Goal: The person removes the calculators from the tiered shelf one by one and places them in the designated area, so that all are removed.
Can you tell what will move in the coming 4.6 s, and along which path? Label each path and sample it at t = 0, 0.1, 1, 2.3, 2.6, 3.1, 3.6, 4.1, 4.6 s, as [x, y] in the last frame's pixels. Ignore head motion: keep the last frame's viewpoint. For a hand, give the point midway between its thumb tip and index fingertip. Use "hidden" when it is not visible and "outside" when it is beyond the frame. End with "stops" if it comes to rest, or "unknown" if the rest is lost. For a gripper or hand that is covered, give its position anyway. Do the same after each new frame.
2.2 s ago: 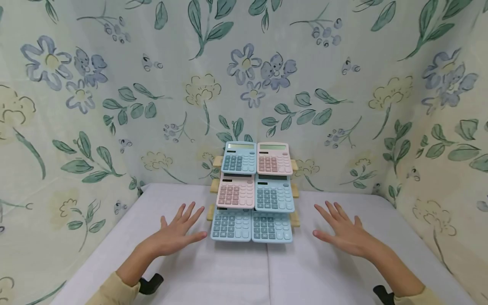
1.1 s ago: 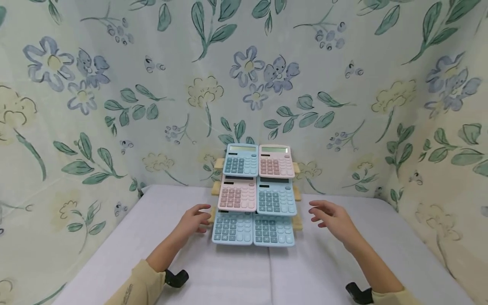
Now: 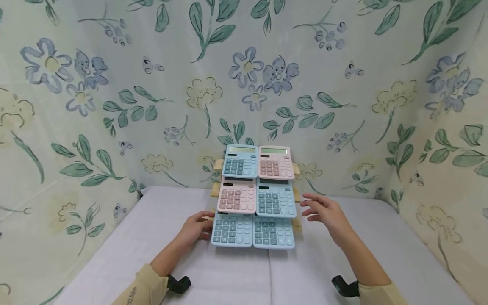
right hand: [309, 199] [310, 197] [306, 181] [300, 169] stops

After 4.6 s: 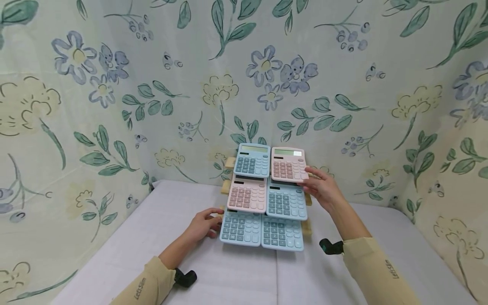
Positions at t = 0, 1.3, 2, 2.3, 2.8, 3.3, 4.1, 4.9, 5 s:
pink calculator: [290, 164] [301, 166] [322, 172] [331, 174] [344, 182] [353, 191] [362, 206] [363, 214] [363, 214]
right hand: [310, 173] [323, 176] [344, 182] [353, 185] [364, 192] [374, 203] [384, 218] [389, 223] [390, 225]

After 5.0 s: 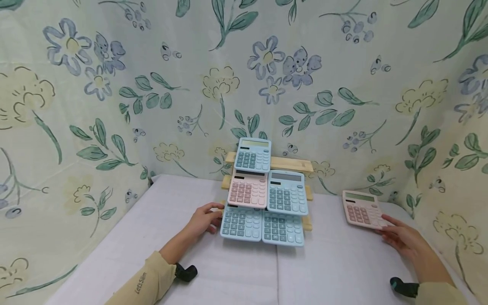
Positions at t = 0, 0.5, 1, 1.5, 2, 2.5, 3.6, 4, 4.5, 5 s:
right hand: [390, 221] [393, 220] [394, 223] [393, 223] [401, 218] [377, 202] [338, 181] [325, 176] [309, 171] [291, 166]

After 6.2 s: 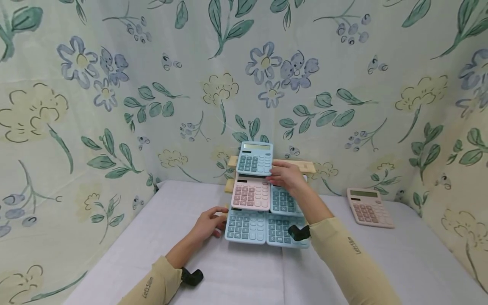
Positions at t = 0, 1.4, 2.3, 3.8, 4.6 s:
light blue calculator: [255, 158] [256, 158] [262, 159] [298, 160] [329, 166]
right hand: [276, 167] [274, 165] [281, 167] [319, 169] [351, 177]

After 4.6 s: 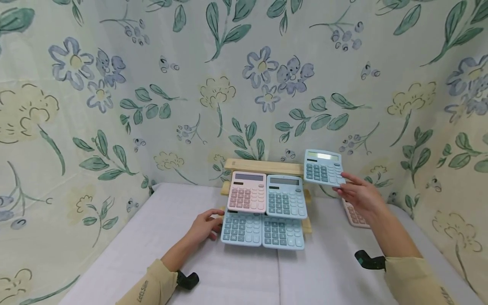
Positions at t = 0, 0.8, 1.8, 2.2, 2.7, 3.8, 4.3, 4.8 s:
light blue calculator: [324, 168] [335, 184] [330, 200] [327, 204] stops
right hand: [345, 179] [354, 194] [350, 211] [347, 213] [349, 213] [356, 217] stops

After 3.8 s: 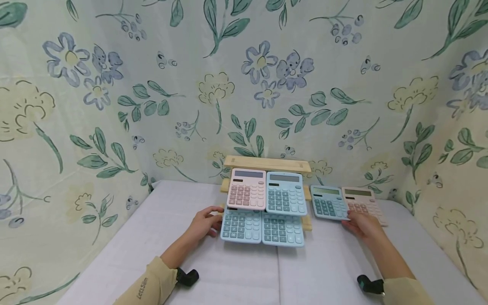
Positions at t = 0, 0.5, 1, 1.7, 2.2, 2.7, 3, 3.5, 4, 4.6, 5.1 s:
right hand: [356, 214] [354, 215] [355, 215] [352, 210] [342, 209] [329, 206] [323, 205] [316, 202] [311, 201] [307, 202] [306, 202]

